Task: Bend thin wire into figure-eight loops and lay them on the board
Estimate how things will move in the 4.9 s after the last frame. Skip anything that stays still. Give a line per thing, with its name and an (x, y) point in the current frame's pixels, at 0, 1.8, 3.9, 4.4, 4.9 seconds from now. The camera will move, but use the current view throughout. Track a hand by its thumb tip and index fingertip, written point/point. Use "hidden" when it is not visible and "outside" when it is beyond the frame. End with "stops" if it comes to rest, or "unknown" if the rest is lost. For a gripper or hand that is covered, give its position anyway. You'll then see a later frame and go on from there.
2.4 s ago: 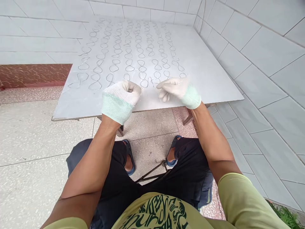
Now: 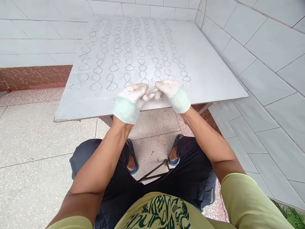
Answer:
thin metal wire: (152, 91) (157, 94) (155, 97) (153, 95) (156, 92)
left hand: (153, 84)/(145, 95) (147, 100)/(157, 102) (149, 101)/(155, 105) unknown
right hand: (147, 79)/(153, 92) (150, 84)/(156, 97) (149, 89)/(157, 101) (148, 86)/(156, 97) (151, 85)/(158, 93)

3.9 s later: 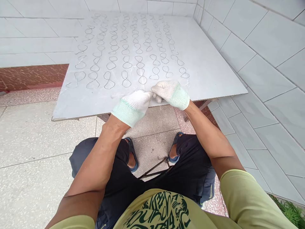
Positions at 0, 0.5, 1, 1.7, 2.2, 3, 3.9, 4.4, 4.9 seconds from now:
thin metal wire: (153, 94) (151, 93) (154, 90) (149, 81) (148, 82) (145, 86) (147, 88) (156, 91) (163, 100)
right hand: (147, 86)/(155, 99) (146, 84)/(155, 94) (148, 82)/(156, 91) (151, 59)/(154, 81) (143, 74)/(152, 87) (139, 87)/(146, 95) (159, 80)/(171, 90) (169, 75)/(181, 84) (174, 78)/(184, 86)

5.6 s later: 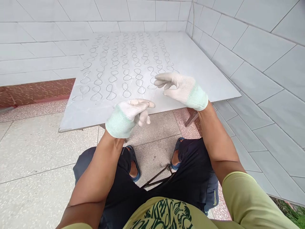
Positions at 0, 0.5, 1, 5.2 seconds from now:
thin metal wire: (155, 99) (152, 99) (152, 100) (144, 99)

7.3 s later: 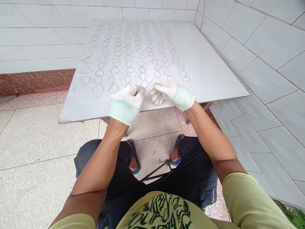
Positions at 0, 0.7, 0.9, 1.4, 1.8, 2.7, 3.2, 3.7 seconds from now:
right hand: (144, 77)/(151, 93) (148, 96)/(155, 104) (148, 97)/(151, 104) (148, 95)/(153, 103) (150, 96)/(154, 102) (150, 96)/(157, 103) (148, 95)/(156, 101) (146, 92)/(152, 100)

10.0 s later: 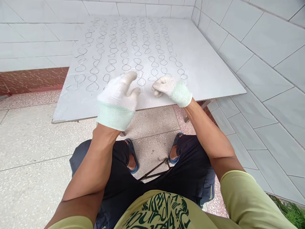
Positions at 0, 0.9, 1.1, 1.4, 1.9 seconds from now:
thin metal wire: (150, 88) (149, 94) stops
left hand: (135, 87)/(137, 76) (140, 96)/(144, 99) stops
right hand: (149, 87)/(154, 91) (152, 94)/(156, 98) (153, 97)/(157, 101) (152, 96)/(157, 99) (153, 96)/(158, 101)

